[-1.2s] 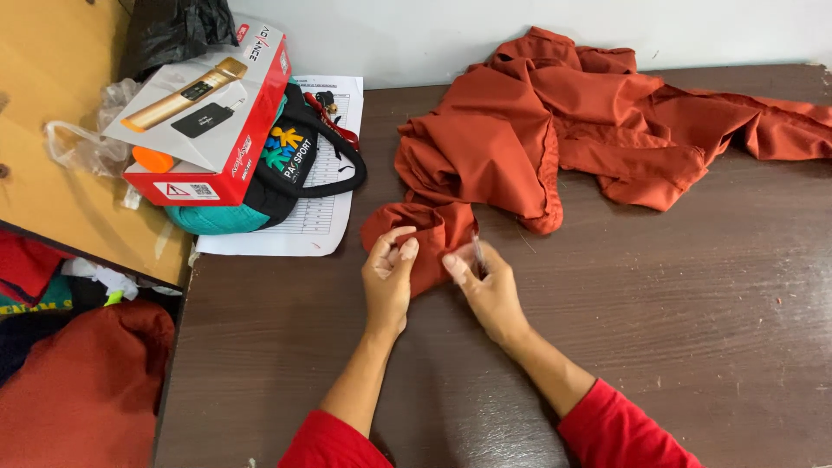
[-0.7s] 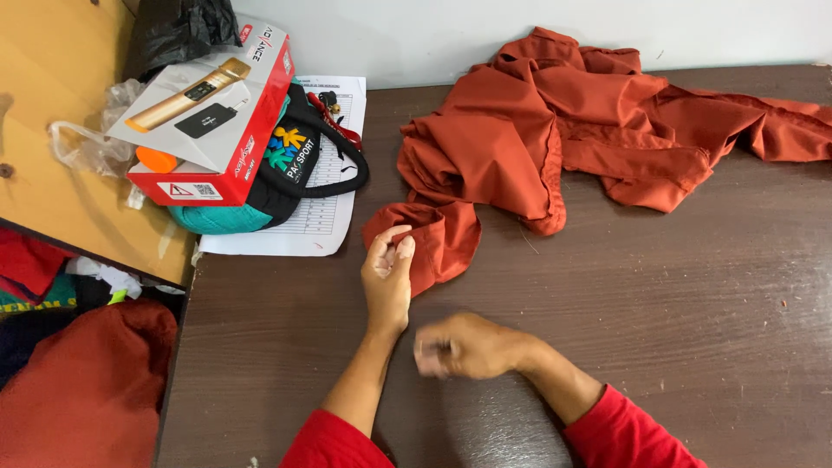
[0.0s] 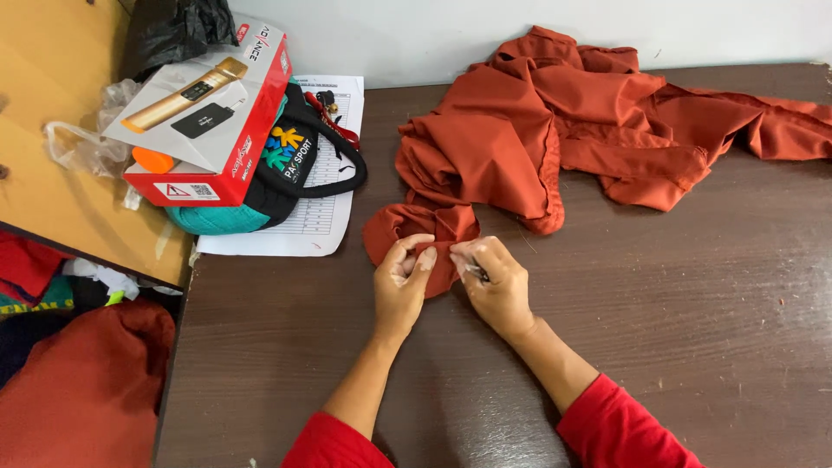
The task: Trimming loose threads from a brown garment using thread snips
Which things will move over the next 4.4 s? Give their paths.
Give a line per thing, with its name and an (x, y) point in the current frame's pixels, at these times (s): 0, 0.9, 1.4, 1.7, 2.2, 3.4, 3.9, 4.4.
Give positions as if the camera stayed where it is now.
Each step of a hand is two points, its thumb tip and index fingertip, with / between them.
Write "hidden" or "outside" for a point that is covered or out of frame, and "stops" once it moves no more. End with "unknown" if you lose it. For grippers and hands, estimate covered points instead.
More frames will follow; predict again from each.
metal thread snips: (477, 272) (482, 266) (463, 260) (462, 261) (477, 243) (509, 239) (493, 250) (470, 291)
left hand: (432, 248)/(434, 235) (426, 245)/(426, 231) (427, 248)/(427, 232) (430, 247)/(429, 232) (440, 257)/(432, 244) (417, 260)/(412, 249) (447, 264)/(435, 248) (435, 254)/(421, 240)
right hand: (453, 254)/(452, 251) (457, 259)/(462, 250) (449, 262)/(462, 252) (447, 264)/(460, 253) (472, 243)/(469, 248) (478, 238)/(472, 241) (461, 252)/(461, 255) (443, 292)/(446, 286)

